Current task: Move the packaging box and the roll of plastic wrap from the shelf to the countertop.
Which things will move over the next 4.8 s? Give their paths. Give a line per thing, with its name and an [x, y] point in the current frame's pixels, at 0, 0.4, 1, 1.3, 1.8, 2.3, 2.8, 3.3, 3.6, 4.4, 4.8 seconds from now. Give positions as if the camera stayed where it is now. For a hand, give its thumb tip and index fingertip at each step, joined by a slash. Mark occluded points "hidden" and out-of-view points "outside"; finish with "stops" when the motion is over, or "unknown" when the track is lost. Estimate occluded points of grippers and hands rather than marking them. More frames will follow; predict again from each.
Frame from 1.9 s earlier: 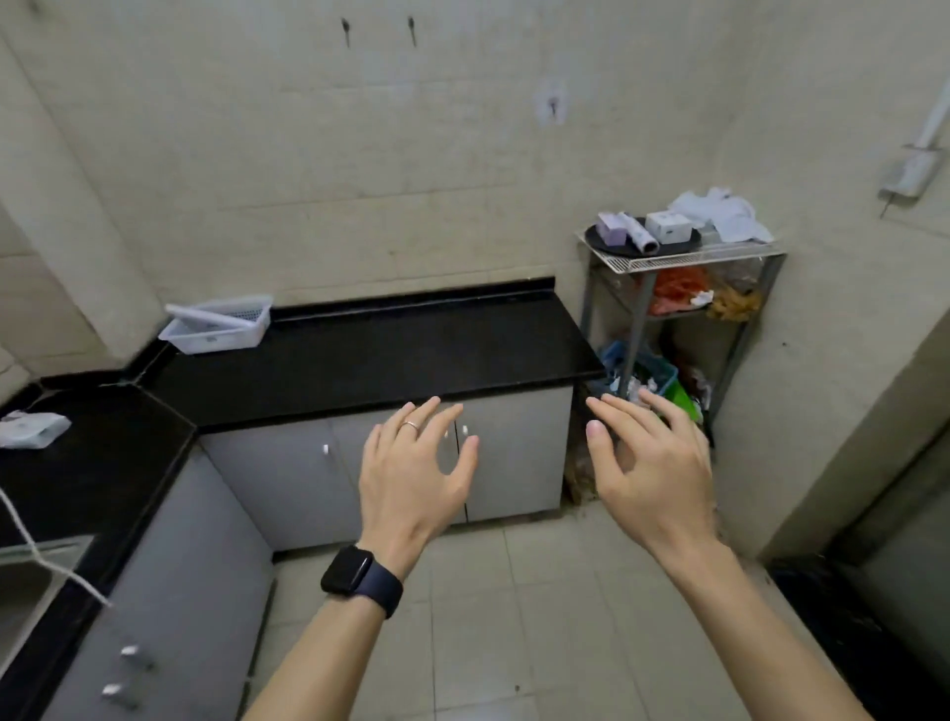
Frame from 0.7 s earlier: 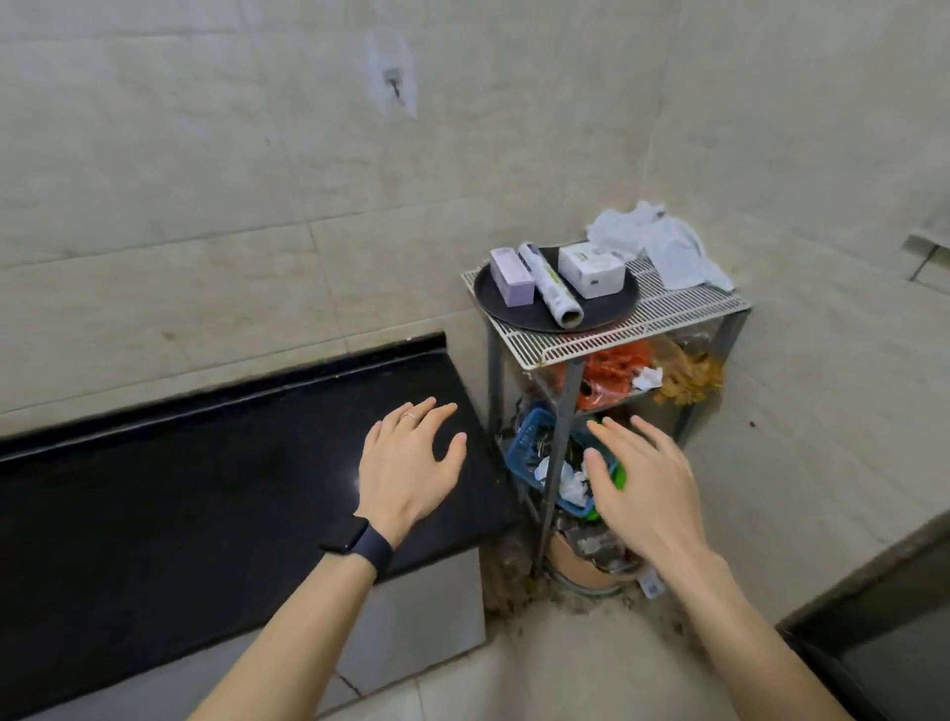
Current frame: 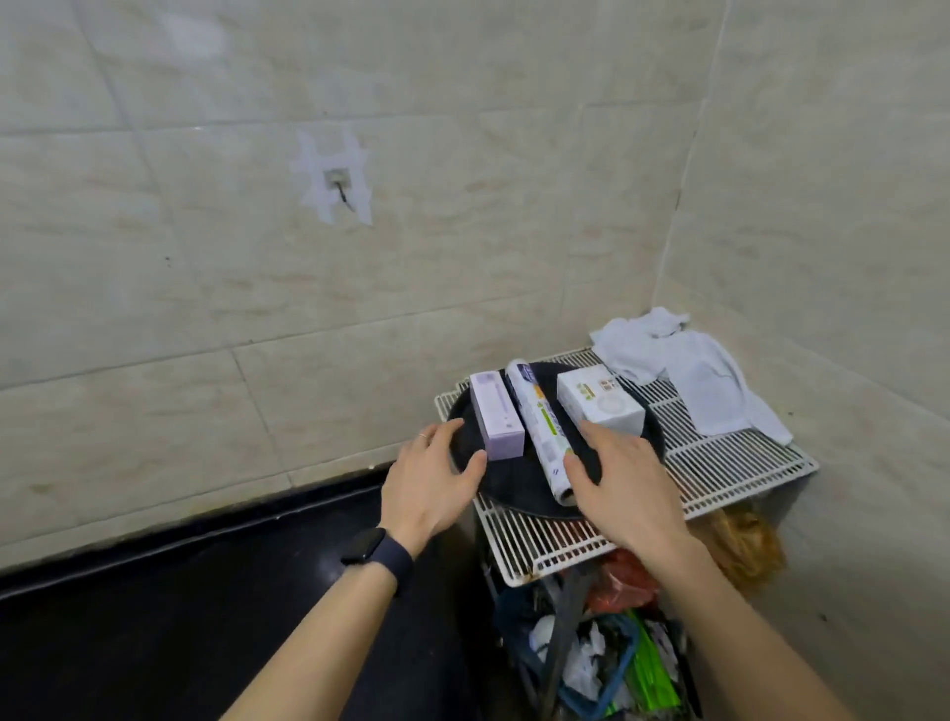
lilac cardboard box: [496, 413] [494, 402] [390, 441] [238, 660] outside outside outside stops
printed plastic wrap packaging: [542, 430] [537, 420] [512, 412] [346, 563] [264, 690] [267, 700] [282, 700] stops
white tissue pack: [600, 403] [600, 403] [600, 403] [600, 403] [600, 403] [600, 403] [600, 403] [596, 401] [597, 402] [356, 576] [339, 653]
left hand: [481, 450]/[458, 417] [521, 407]/[483, 386] [401, 452]/[371, 428] [257, 666]/[205, 656] outside outside [382, 529]/[348, 490] [547, 469]/[525, 435] [546, 474]/[523, 441] [278, 664]/[247, 639] outside
right hand: [570, 452]/[584, 419] [528, 447]/[557, 420] [513, 453]/[528, 404] [369, 611]/[370, 537] outside/[288, 673] outside/[299, 695] [457, 504]/[454, 466] [584, 433]/[612, 391] [585, 440]/[611, 397] [375, 602]/[380, 554] [334, 711]/[353, 621]

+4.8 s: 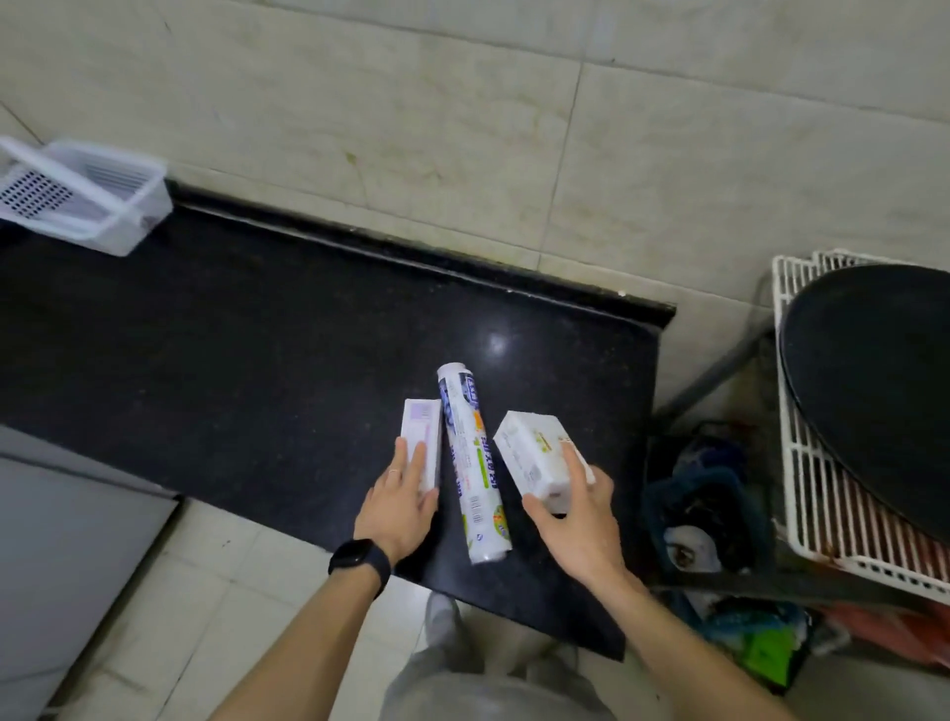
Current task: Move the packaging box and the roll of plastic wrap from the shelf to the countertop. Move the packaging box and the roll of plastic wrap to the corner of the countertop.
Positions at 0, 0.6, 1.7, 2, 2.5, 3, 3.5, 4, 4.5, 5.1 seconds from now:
lilac cardboard box: [422, 443] [422, 443] [227, 457] outside outside outside outside outside outside outside
printed plastic wrap packaging: [473, 461] [473, 461] [391, 436] [152, 387] outside outside outside outside outside outside
white tissue pack: [542, 458] [534, 458] [516, 456] stops
left hand: [433, 490]/[418, 443] [436, 491]/[417, 443] [258, 499]/[172, 454] [9, 476]/outside outside outside outside outside outside outside/[24, 283]
right hand: [522, 500]/[564, 440] [511, 502]/[548, 462] [376, 470]/[410, 450] [159, 449]/[188, 388] outside outside outside outside outside/[1, 267] [23, 314]/[53, 292]

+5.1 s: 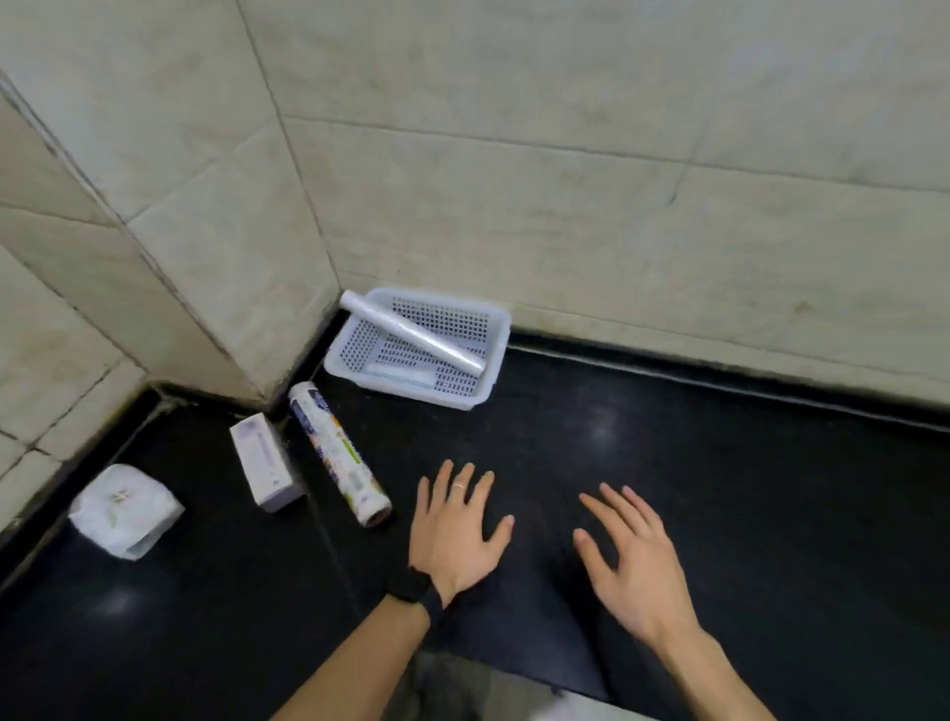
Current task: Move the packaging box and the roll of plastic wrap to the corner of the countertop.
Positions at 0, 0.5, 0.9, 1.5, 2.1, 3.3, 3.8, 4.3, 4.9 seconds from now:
white tissue pack: outside outside outside outside outside [386, 638] [236, 545] [183, 544] [207, 554]
left hand: [510, 517]/[488, 475] outside outside outside outside outside/[236, 714] [171, 650]/[124, 634] [196, 630]/[154, 621] [141, 584]/[99, 578]
right hand: [579, 534]/[583, 496] outside outside outside outside [409, 697]/[402, 587] [253, 586]/[255, 499] [192, 577]/[196, 510] [234, 542]/[232, 495]

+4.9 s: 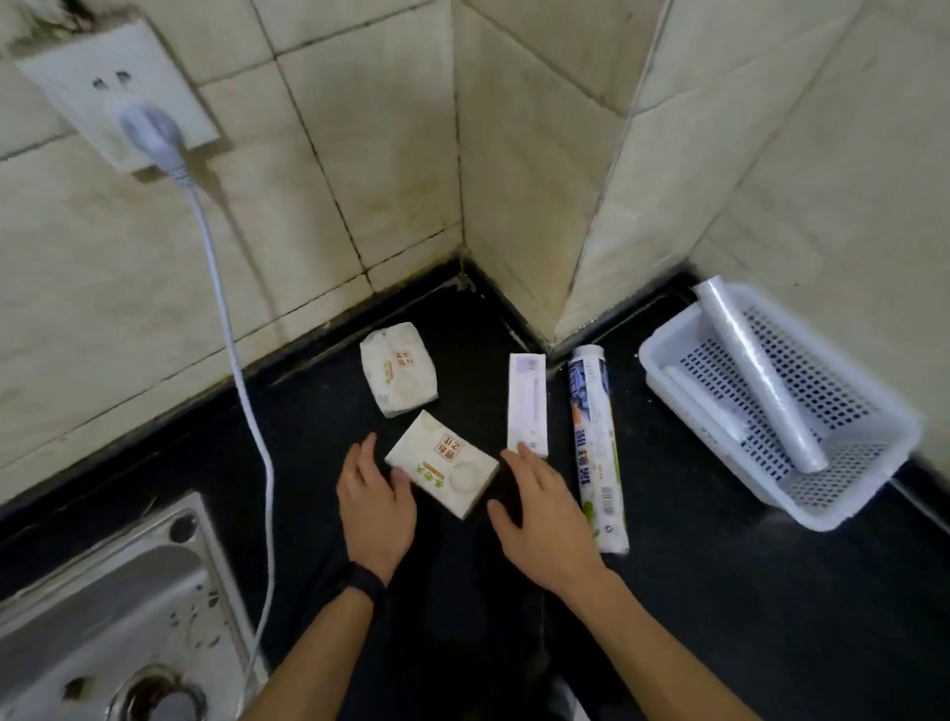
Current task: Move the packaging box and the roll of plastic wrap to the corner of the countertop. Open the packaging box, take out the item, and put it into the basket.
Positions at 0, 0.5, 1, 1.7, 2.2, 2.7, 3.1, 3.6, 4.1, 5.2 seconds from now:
lilac cardboard box: [527, 404] [525, 407] [651, 529] outside outside outside outside outside [828, 671] [814, 645]
left hand: [398, 470]/[371, 438] [530, 427]/[557, 415] [651, 569]/[678, 506] outside outside outside outside outside outside outside
right hand: [490, 502]/[504, 447] [691, 643]/[728, 606] [795, 680]/[781, 629] outside outside outside outside outside outside outside

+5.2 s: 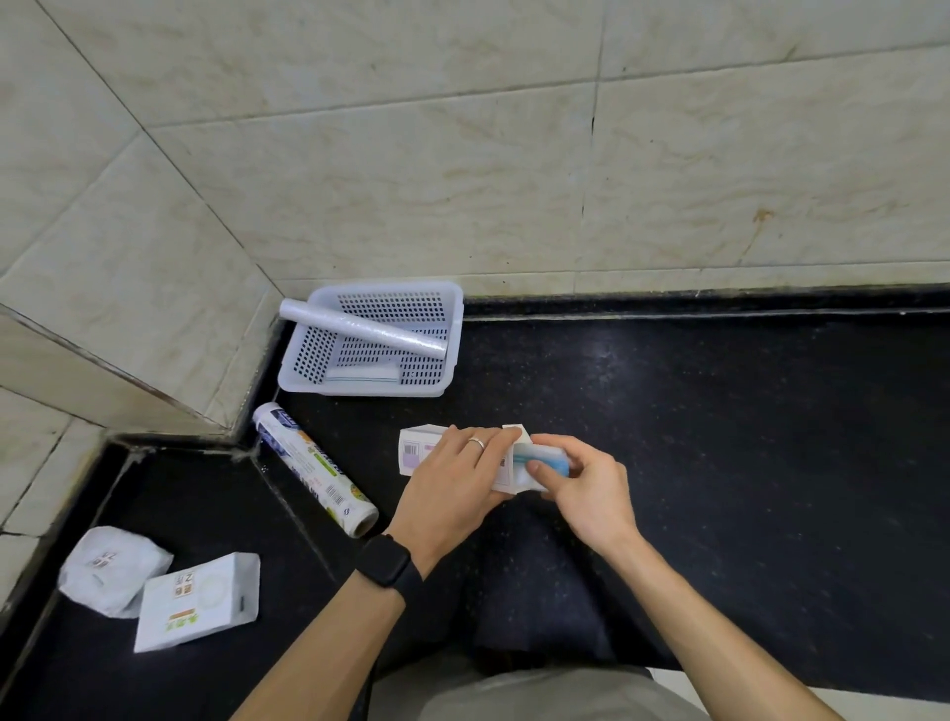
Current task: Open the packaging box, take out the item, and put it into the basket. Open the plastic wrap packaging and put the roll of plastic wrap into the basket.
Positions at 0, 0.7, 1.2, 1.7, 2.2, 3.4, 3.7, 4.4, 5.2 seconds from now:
lilac cardboard box: [453, 453] [466, 490] [477, 512] stops
printed plastic wrap packaging: [315, 468] [315, 468] [315, 468] [315, 468] [315, 468] [315, 468] [315, 468] [309, 470] [382, 399]
bundle of clear zip bags with blue stripe: [540, 461] [636, 470] [593, 487] [472, 457] [364, 380] [393, 376] [386, 372] [402, 373] [402, 373]
left hand: [506, 492]/[510, 430] [507, 510]/[479, 427] [500, 525]/[516, 469] [440, 442]/[438, 421] [328, 369]/[324, 347] [324, 377]/[284, 358] [306, 379]/[276, 354] [314, 452]/[306, 468] [393, 388]/[369, 378]
right hand: [530, 463]/[527, 439] [659, 485]/[666, 466] [617, 496]/[622, 477] [492, 459]/[492, 440] [387, 377]/[376, 375] [408, 381]/[402, 358] [392, 368]/[394, 349] [379, 408]/[389, 366] [502, 462]/[492, 447]

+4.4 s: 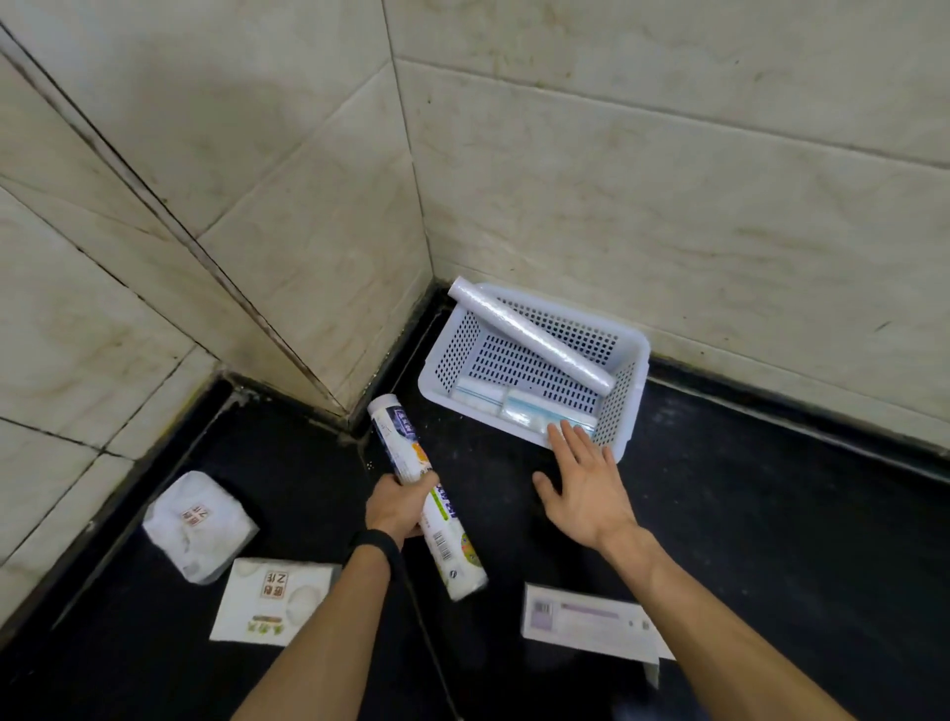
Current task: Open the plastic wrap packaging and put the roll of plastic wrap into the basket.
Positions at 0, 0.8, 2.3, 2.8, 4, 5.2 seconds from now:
printed plastic wrap packaging: [427, 497] [592, 504] [640, 538] [690, 580] [653, 582] [653, 582]
bare white plastic wrap roll: hidden hidden outside outside [532, 417] [520, 345]
left hand: [437, 478]/[417, 486] [646, 525]/[586, 473] [715, 602]/[735, 551] [758, 661]/[790, 609] [420, 358]/[417, 357] [493, 348]/[469, 281]
right hand: [538, 469]/[556, 419] [729, 646]/[709, 612] outside outside [661, 456]/[640, 465] [599, 420]/[629, 394]

